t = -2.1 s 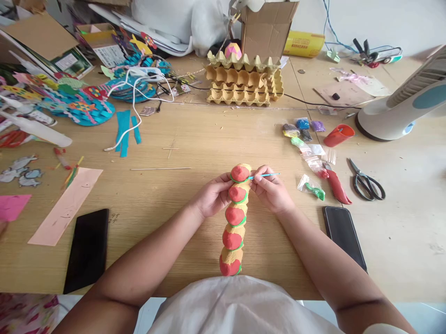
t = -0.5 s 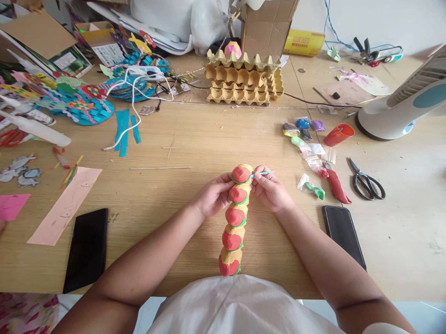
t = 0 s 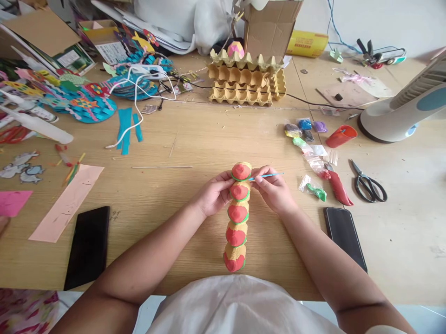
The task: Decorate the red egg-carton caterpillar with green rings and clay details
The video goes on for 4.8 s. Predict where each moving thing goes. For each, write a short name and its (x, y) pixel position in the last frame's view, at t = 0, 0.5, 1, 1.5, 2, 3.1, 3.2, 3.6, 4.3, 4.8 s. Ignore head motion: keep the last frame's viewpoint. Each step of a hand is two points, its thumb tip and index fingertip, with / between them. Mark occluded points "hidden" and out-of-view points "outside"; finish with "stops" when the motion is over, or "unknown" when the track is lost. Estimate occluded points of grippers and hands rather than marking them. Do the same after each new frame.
red and green egg-carton caterpillar: (238, 213) (239, 214) (239, 215) (239, 214) (239, 214) (244, 210) (244, 210) (246, 210) stops
thin blue sculpting tool: (263, 177) (266, 177) (267, 178) (267, 178) (267, 177) (270, 169) (270, 169) (258, 177) stops
right hand: (256, 177)/(259, 179) (252, 179)/(255, 180) (252, 178)/(256, 180) (252, 178)/(256, 180) (253, 178)/(257, 179) (263, 169)/(266, 169) (262, 169)/(263, 170) (249, 176)/(248, 177) stops

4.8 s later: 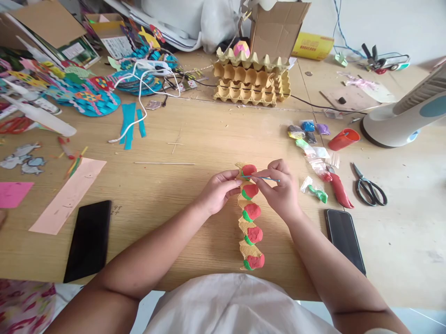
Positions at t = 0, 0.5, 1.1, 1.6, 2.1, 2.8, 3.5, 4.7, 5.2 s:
thin blue sculpting tool: (261, 178) (261, 178) (261, 177) (262, 178) (261, 177) (262, 177) (269, 171) (261, 178) (264, 181)
right hand: (254, 176)/(252, 178) (254, 175)/(256, 179) (255, 174)/(256, 178) (254, 176)/(257, 181) (256, 174)/(257, 180) (257, 174)/(260, 182) (265, 169)/(269, 175) (255, 178)/(256, 179) (252, 180)/(252, 181)

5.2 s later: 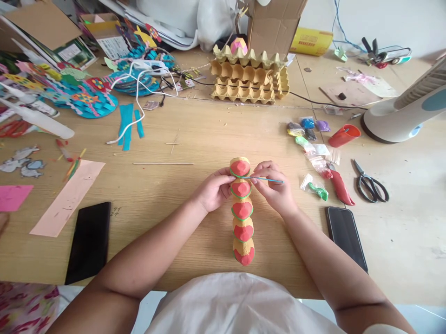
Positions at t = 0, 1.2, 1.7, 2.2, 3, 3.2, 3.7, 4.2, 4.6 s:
red and green egg-carton caterpillar: (242, 209) (240, 210) (241, 210) (242, 210) (244, 213) (244, 213) (247, 216) stops

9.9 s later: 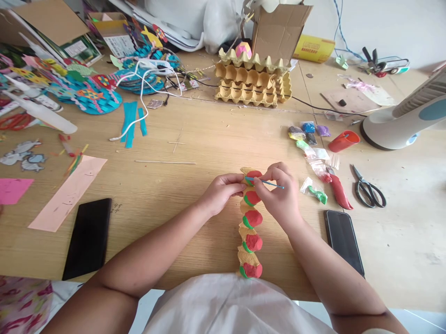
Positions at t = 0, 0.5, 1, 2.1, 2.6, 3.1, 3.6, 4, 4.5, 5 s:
thin blue sculpting tool: (265, 183) (265, 181) (275, 175) (261, 183) (261, 183) (260, 184) (260, 184) (270, 182) (264, 183) (263, 184)
right hand: (258, 178)/(262, 185) (259, 178)/(263, 185) (265, 172)/(268, 173) (254, 179)/(251, 179) (252, 178)/(252, 180) (252, 179)/(252, 182) (254, 179)/(252, 184) stops

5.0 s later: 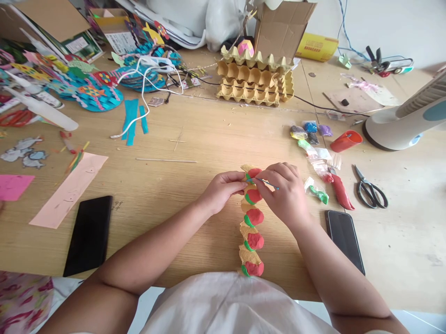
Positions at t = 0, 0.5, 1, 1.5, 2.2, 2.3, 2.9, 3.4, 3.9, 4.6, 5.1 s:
red and green egg-carton caterpillar: (252, 218) (253, 218) (253, 218) (253, 219) (244, 211) (244, 212) (244, 214) (243, 214) (243, 216) stops
thin blue sculpting tool: (265, 183) (267, 180) (267, 179) (268, 179) (271, 178) (271, 178) (274, 182) (273, 184) (273, 180) stops
left hand: (248, 184)/(252, 180) (248, 185)/(251, 180) (249, 185)/(252, 179) (249, 185)/(252, 178) (240, 175)/(244, 169) (240, 175)/(244, 169) (242, 176)/(246, 171) (242, 176)/(246, 171) (243, 176)/(248, 172) (241, 176)/(246, 171) (242, 178)/(247, 175)
right hand: (257, 177)/(255, 180) (257, 176)/(257, 179) (258, 176)/(257, 179) (257, 176)/(258, 180) (261, 175)/(265, 180) (260, 176)/(264, 181) (259, 179)/(259, 180) (259, 179)/(257, 182) (258, 176)/(260, 180) (262, 176)/(265, 181) (261, 175)/(265, 181)

